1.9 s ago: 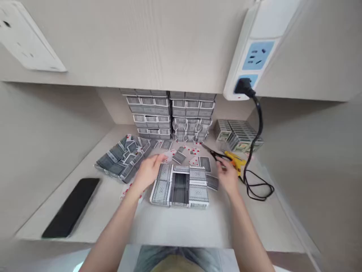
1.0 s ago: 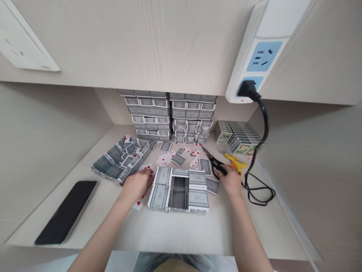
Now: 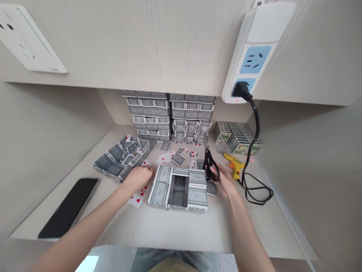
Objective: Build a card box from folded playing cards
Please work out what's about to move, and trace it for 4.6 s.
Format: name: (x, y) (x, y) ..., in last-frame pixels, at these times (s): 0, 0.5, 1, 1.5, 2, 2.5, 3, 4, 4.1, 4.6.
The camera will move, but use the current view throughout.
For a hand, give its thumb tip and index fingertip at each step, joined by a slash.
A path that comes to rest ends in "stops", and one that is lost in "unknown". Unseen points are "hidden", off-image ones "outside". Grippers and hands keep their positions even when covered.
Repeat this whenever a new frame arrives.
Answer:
black-handled scissors: (208, 157) (210, 157) (205, 160) (202, 160) (197, 153) (212, 154) (218, 152) (200, 170) stops
gray-backed playing card: (147, 165) (160, 156) (161, 172) (168, 165) (178, 164) (175, 154) (175, 153) (180, 154) stops
left hand: (149, 174)/(151, 174) (156, 158)/(152, 148) (158, 170)/(156, 167) (167, 165)/(167, 159) (178, 164)/(177, 156) (173, 156)/(171, 159) (175, 157)/(174, 157) (179, 158)/(181, 158) stops
right hand: (212, 168)/(211, 163) (213, 168)/(215, 161) (208, 170)/(209, 161) (208, 170)/(206, 159) (201, 168)/(203, 146) (215, 174)/(217, 148) (224, 163)/(213, 152) (203, 173)/(195, 169) stops

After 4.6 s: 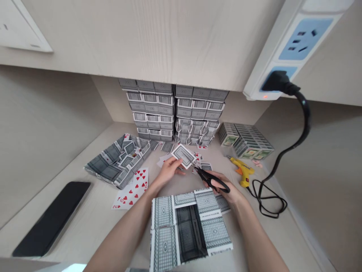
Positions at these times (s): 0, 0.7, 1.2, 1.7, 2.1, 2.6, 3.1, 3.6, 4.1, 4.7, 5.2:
left hand: (183, 161)/(184, 161) (184, 161)/(185, 162) (183, 161)/(184, 163) (183, 161)/(184, 164) (183, 161)/(184, 164) (183, 161)/(184, 166) (184, 161)/(185, 166) (184, 161)/(185, 166) (184, 162)/(185, 166) (185, 162)/(186, 168) (185, 163)/(186, 170)

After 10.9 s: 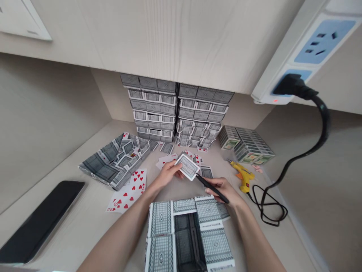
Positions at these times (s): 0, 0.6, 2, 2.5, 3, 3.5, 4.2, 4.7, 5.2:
black-handled scissors: (208, 184) (207, 184) (208, 184) (205, 179) (211, 168) (208, 170) (211, 172) stops
playing-card box with a top opening: (188, 237) (188, 237) (188, 237) (188, 237) (188, 237) (188, 237) (184, 213) (183, 215) (184, 208)
gray-backed playing card: (188, 167) (189, 167) (189, 168) (188, 171) (189, 169) (176, 155) (169, 156) (183, 167) (221, 178)
left hand: (183, 165)/(184, 169) (182, 163)/(184, 170) (184, 165)/(182, 174) (184, 165)/(184, 173) (186, 169)/(184, 177) (173, 158)/(173, 167) (161, 155)/(163, 166) (170, 165)/(177, 176) (175, 163)/(184, 160)
right hand: (205, 190)/(199, 179) (205, 191)/(198, 180) (205, 191)/(198, 177) (206, 187)/(200, 175) (218, 179)/(215, 165) (209, 181)/(214, 165) (187, 185)/(179, 170) (185, 176)/(181, 165) (219, 188)/(221, 189)

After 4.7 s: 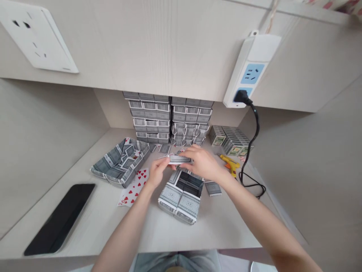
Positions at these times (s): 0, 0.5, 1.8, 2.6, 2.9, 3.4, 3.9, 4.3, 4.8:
gray-backed playing card: (180, 159) (211, 165) (198, 172) (195, 177) (195, 178) (195, 178) (192, 175) (190, 176) (195, 175)
left hand: (170, 159)/(176, 167) (173, 158)/(181, 155) (173, 166)/(176, 167) (171, 166)/(176, 169) (171, 167)/(176, 169) (171, 166)/(175, 169) (171, 166)/(177, 169) (179, 174)/(184, 172) (190, 181)/(196, 172)
right hand: (182, 165)/(179, 158) (209, 173)/(212, 174) (198, 179)/(197, 171) (195, 182)/(193, 175) (196, 183)/(192, 175) (195, 184)/(192, 176) (191, 180)/(191, 173) (189, 180)/(190, 174) (195, 180)/(195, 172)

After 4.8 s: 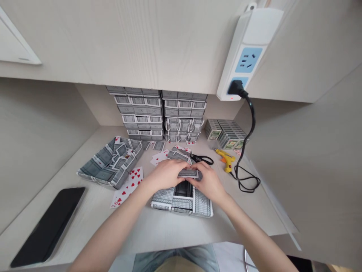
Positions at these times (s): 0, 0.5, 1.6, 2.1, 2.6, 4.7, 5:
left hand: (185, 179)/(190, 170) (184, 177)/(193, 175) (179, 180)/(183, 176) stops

